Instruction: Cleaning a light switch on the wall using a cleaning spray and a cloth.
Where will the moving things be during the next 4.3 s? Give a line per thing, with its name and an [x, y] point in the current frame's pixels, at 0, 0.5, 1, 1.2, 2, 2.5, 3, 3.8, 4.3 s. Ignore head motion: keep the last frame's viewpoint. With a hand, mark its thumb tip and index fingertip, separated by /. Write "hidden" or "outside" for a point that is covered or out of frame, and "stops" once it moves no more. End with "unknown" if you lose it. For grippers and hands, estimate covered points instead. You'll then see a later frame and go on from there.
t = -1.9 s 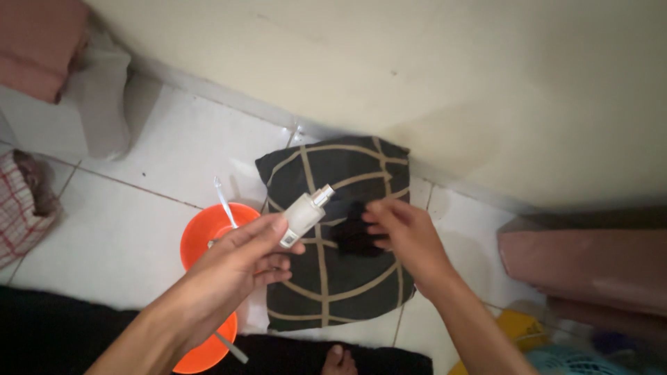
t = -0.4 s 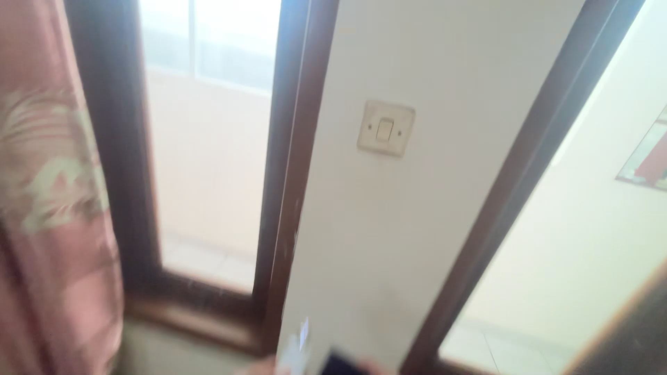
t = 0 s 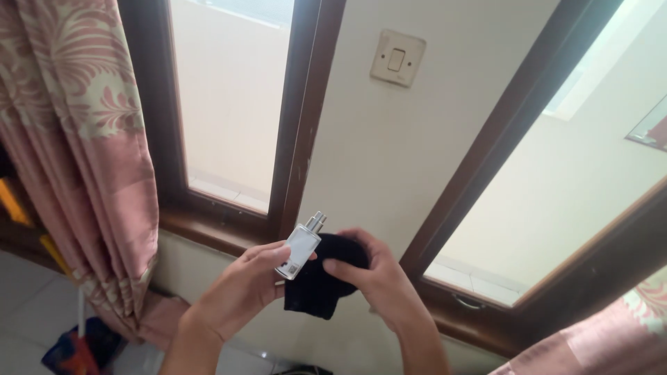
small clear spray bottle: [299, 248] [279, 255] [291, 243] [307, 245] [344, 283] [332, 281] [335, 277] [331, 275] [320, 253]
black cloth: [325, 275] [314, 286] [300, 265] [282, 261] [291, 245] [295, 234] [294, 234] [288, 241] [268, 214]
left hand: [282, 248]/[307, 249] [267, 263]/[287, 264] [291, 262]/[292, 244] [303, 264]/[301, 239] [263, 232]/[290, 222] [267, 225]/[292, 218] [271, 224]/[294, 219] [284, 240]/[258, 235] [279, 220]/[280, 210]
right hand: [327, 266]/[329, 245] [344, 265]/[332, 260] [332, 245]/[338, 228] [297, 241]/[300, 229] [364, 235]/[338, 262] [342, 255]/[329, 278] [344, 253]/[332, 276] [341, 252]/[329, 277] [327, 225]/[320, 257]

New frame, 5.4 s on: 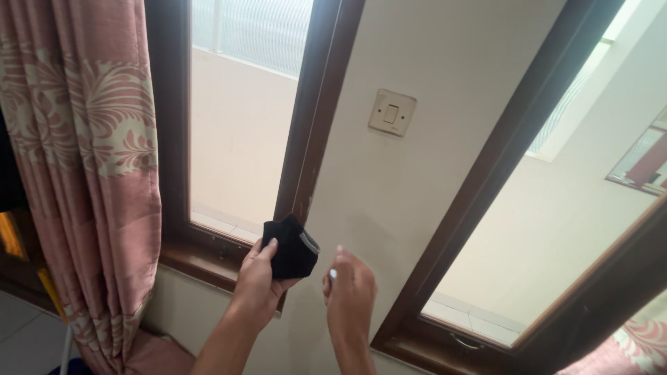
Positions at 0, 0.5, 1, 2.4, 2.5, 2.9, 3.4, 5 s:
small clear spray bottle: [332, 276] [335, 273] [329, 280] [320, 268] [319, 273] [321, 271] [322, 271] hidden
black cloth: [291, 248] [295, 238] [301, 242] [294, 243] [294, 244] [296, 243] [297, 248] [336, 273]
left hand: [272, 241]/[285, 233] [277, 241]/[287, 223] [280, 235]/[285, 226] [299, 241]/[297, 231] [302, 247]/[298, 234] [294, 239]/[301, 236] [286, 227]/[296, 241] [314, 267]/[312, 258]
right hand: [344, 252]/[330, 279] [347, 251]/[334, 280] [321, 257]/[315, 280] [333, 242]/[322, 271] [331, 242]/[320, 273] [334, 245]/[323, 277] [334, 248]/[322, 280] unknown

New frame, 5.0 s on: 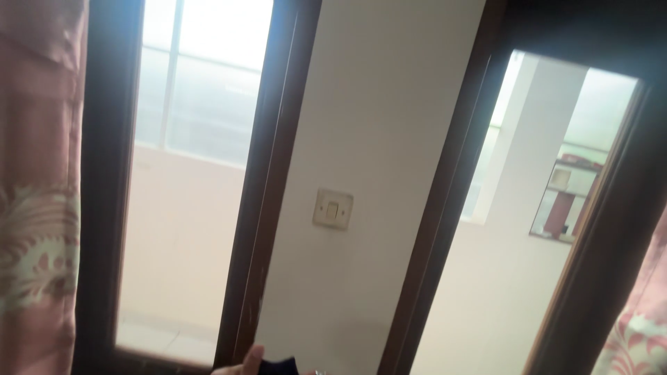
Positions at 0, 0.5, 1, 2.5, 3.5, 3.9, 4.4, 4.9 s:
small clear spray bottle: hidden hidden hidden [306, 235] [309, 233] [303, 229] [290, 222] [290, 219]
black cloth: [277, 368] [298, 346] [319, 324] [357, 197] [356, 196] [377, 201] [329, 191] [337, 206]

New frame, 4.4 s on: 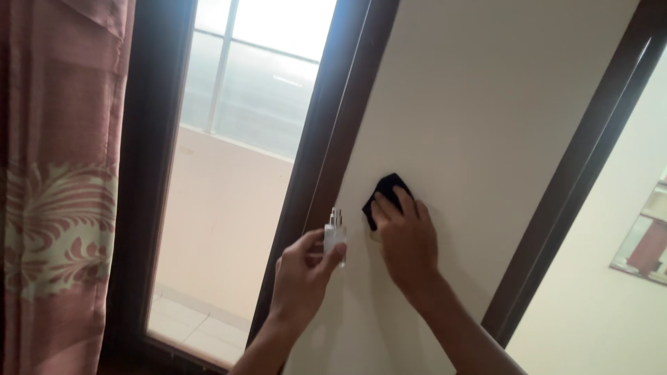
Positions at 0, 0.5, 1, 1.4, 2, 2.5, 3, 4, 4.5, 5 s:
small clear spray bottle: [335, 237] [335, 233] [348, 237] [350, 240] [358, 238] [346, 228] [341, 231] [381, 219] [351, 213] [352, 198]
black cloth: [386, 200] [394, 220] [389, 236] [389, 241] [411, 209] [393, 196] [409, 186] [445, 202] [424, 236] [410, 216]
left hand: [343, 244]/[332, 234] [346, 239]/[337, 231] [359, 242]/[349, 234] [361, 246]/[350, 238] [368, 243]/[355, 232] [352, 231]/[342, 223] [348, 240]/[338, 232] [388, 228]/[376, 217] [358, 216]/[351, 209] [357, 200]/[346, 195]
right hand: [389, 224]/[379, 197] [380, 256]/[369, 227] [382, 269]/[372, 250] [405, 273]/[391, 247] [411, 239]/[396, 209] [412, 221]/[386, 200] [425, 223]/[406, 194] [445, 238]/[436, 210] [422, 263]/[415, 239] [414, 246]/[402, 220]

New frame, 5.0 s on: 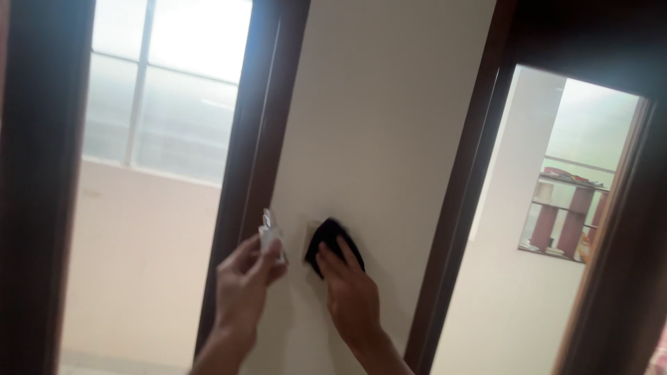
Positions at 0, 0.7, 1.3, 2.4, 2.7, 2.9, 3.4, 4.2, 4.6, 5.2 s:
small clear spray bottle: [271, 239] [277, 252] [271, 250] [281, 256] [283, 255] [283, 254] [282, 259] [279, 264] [276, 262] [278, 246]
black cloth: [332, 248] [330, 263] [403, 242] [347, 255] [343, 230] [344, 235] [339, 262] [315, 234] [320, 258] [325, 217]
left hand: [275, 241]/[266, 235] [281, 256]/[276, 246] [276, 251]/[272, 245] [284, 259]/[280, 251] [287, 262]/[281, 253] [288, 261]/[281, 251] [286, 265]/[283, 255] [284, 267]/[277, 254] [281, 268]/[276, 255] [282, 250]/[273, 242]
right hand: [339, 277]/[325, 253] [341, 291]/[328, 279] [390, 264]/[386, 243] [349, 270]/[345, 244] [347, 253]/[342, 226] [343, 261]/[340, 233] [343, 274]/[339, 254] [316, 264]/[313, 257] [325, 289]/[323, 279] [339, 244]/[317, 222]

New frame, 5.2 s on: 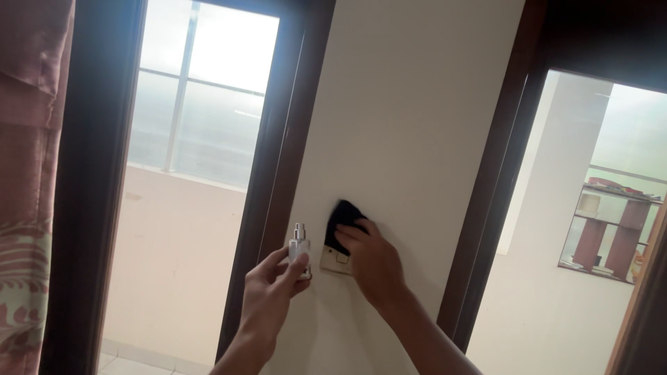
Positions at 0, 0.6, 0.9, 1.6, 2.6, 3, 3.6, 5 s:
small clear spray bottle: [299, 253] [282, 272] [278, 299] outside outside hidden outside outside
black cloth: [345, 226] [365, 288] [375, 349] outside hidden outside outside outside
left hand: [303, 257]/[295, 249] [287, 276]/[281, 265] [282, 304]/[277, 292] outside outside unknown
right hand: [358, 252]/[337, 231] [361, 302]/[362, 281] [376, 343]/[370, 330] outside unknown

